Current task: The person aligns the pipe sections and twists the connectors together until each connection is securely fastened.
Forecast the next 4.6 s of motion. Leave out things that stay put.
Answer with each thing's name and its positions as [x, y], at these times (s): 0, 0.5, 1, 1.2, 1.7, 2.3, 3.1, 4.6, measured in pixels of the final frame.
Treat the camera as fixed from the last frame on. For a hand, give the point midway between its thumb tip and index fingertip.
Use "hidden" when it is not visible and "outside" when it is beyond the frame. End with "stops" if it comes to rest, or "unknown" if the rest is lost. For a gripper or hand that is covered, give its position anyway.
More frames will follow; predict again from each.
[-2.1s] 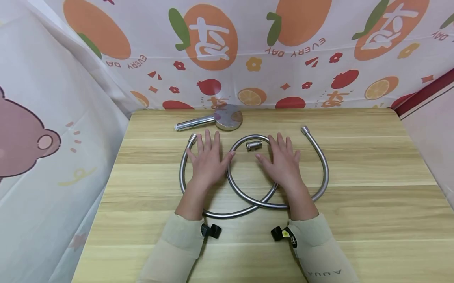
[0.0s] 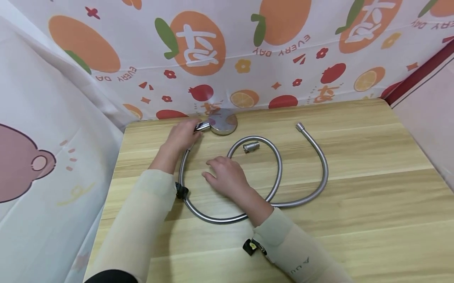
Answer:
chrome handheld shower head: [211, 124] [208, 125] [189, 124] [176, 124] [146, 122] [142, 130] [148, 135] [139, 132]
flexible metal shower hose: [271, 200] [271, 200] [271, 200] [271, 200] [271, 200] [271, 204] [292, 198] [289, 193]
left hand: [189, 129] [185, 130] [167, 133] [157, 133] [140, 137] [141, 141] [148, 143] [142, 142]
right hand: [192, 169] [193, 170] [188, 169] [183, 165] [166, 160] [170, 168] [184, 161] [180, 161]

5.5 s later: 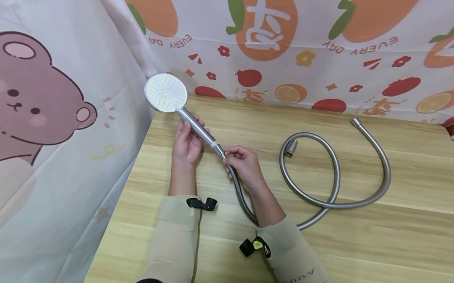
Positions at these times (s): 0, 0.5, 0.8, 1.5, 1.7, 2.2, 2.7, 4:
chrome handheld shower head: [180, 109] [187, 109] [188, 108] [195, 110] [196, 111] [197, 109] [199, 110] [202, 109]
left hand: [176, 116] [183, 116] [183, 117] [189, 119] [191, 120] [191, 118] stops

